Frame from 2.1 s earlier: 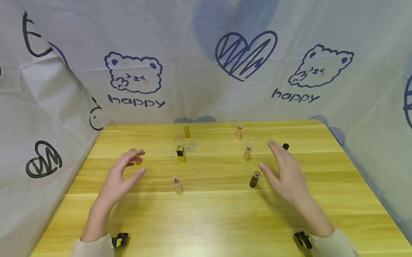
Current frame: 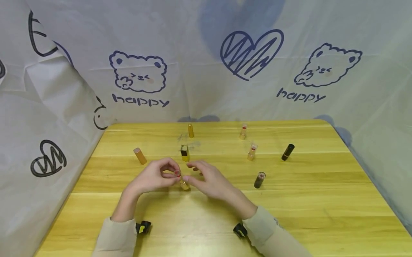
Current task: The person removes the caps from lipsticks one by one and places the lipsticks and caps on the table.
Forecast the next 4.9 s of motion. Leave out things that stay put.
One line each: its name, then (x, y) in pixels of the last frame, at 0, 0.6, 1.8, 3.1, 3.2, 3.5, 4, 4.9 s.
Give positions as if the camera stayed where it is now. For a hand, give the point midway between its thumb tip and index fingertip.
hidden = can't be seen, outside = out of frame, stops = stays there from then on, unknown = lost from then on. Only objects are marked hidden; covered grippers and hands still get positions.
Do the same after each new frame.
gold lipstick with red tip: (184, 185) (187, 173) (188, 168) (187, 167) (186, 167) (186, 165) (193, 165) (194, 185)
clear lipstick cap: (180, 178) (180, 169) (182, 165) (174, 160) (172, 160) (168, 158) (162, 162) (161, 184)
left hand: (180, 174) (177, 166) (180, 163) (174, 158) (172, 158) (168, 156) (164, 162) (162, 182)
right hand: (185, 168) (185, 170) (188, 169) (190, 169) (189, 169) (190, 167) (192, 166) (193, 185)

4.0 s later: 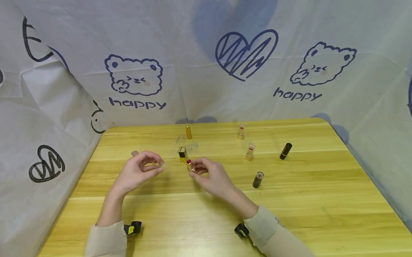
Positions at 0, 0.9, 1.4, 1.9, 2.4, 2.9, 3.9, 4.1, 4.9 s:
gold lipstick with red tip: (191, 166) (192, 186) (195, 189) stops
clear lipstick cap: (160, 164) (159, 186) (157, 190) stops
left hand: (162, 164) (160, 184) (158, 189) (161, 190) (168, 167) (190, 149) (251, 165) (254, 167) (254, 171)
right hand: (190, 167) (191, 186) (194, 188) (195, 188) (193, 172) (220, 154) (258, 167) (257, 170) (256, 172)

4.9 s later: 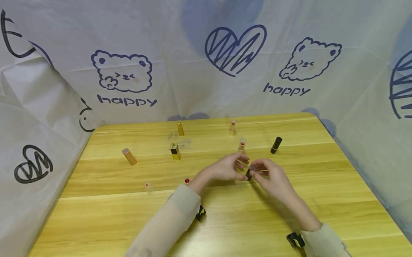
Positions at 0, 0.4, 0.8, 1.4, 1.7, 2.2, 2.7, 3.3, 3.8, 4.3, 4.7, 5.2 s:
black lipstick with red tip: (248, 176) (248, 173) (248, 168) (241, 160) (239, 159) (239, 159) (239, 159) (239, 158) (237, 154) (237, 154) (240, 161) (240, 168)
smoky translucent lipstick cap: (252, 169) (252, 166) (254, 162) (250, 154) (248, 154) (248, 154) (249, 154) (249, 154) (263, 150) (258, 158) (253, 170) (255, 178)
left hand: (245, 166) (245, 162) (241, 158) (239, 156) (240, 157) (240, 158) (239, 158) (239, 157) (234, 155) (235, 154) (237, 161) (236, 168)
right hand: (247, 167) (249, 163) (251, 158) (250, 150) (248, 149) (248, 151) (248, 152) (250, 151) (262, 146) (255, 155) (249, 166) (250, 174)

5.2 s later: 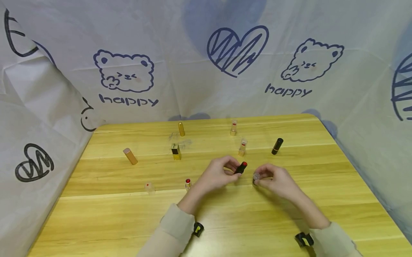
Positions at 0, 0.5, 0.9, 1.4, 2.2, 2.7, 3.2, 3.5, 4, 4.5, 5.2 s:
black lipstick with red tip: (241, 168) (242, 179) (243, 183) stops
gold and silver lipstick: (242, 150) (242, 150) (242, 150) (242, 150) (242, 150) (242, 150) (241, 149) (241, 149) (239, 149) (239, 144) (242, 138)
clear lipstick cap: (243, 144) (243, 144) (243, 144) (243, 144) (243, 144) (243, 144) (243, 144) (243, 144) (242, 143) (242, 138) (247, 134)
left hand: (237, 169) (239, 179) (240, 182) (241, 182) (240, 149) (234, 138) (233, 139) (234, 141) (234, 142) (235, 142) (238, 140)
right hand: (251, 175) (253, 177) (254, 178) (253, 178) (254, 155) (249, 141) (241, 140) (239, 141) (238, 139) (240, 135) (245, 129)

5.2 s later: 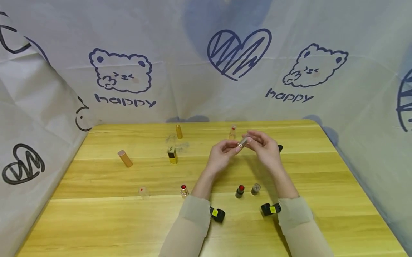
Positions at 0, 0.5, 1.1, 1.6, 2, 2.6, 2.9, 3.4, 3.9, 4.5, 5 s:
gold and silver lipstick: (241, 144) (243, 143) (243, 143) (239, 140) (229, 137) (220, 144) (218, 149) (219, 154) stops
clear lipstick cap: (247, 140) (248, 137) (253, 134) (256, 134) (252, 139) (244, 150) (241, 154) (241, 156) (241, 156) (242, 156) hidden
left hand: (236, 144) (237, 144) (236, 145) (233, 142) (227, 139) (219, 145) (218, 150) (217, 154) (217, 154) (229, 138) (247, 139)
right hand: (244, 134) (244, 133) (250, 130) (255, 128) (248, 134) (240, 146) (237, 150) (238, 153) (237, 152) (249, 136) (272, 131)

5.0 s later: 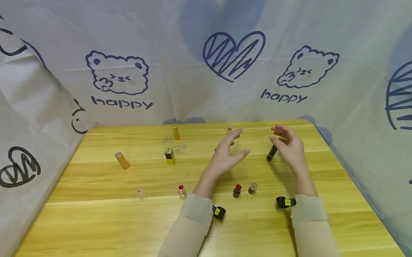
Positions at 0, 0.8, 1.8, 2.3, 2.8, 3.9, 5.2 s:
black capped lipstick with gold band: (272, 153) (272, 152) (265, 137) (265, 136) (264, 135) stops
left hand: (243, 139) (252, 140) (258, 140) (257, 140) (256, 141) (255, 140) (255, 138)
right hand: (268, 131) (268, 146) (263, 132) (262, 130) stops

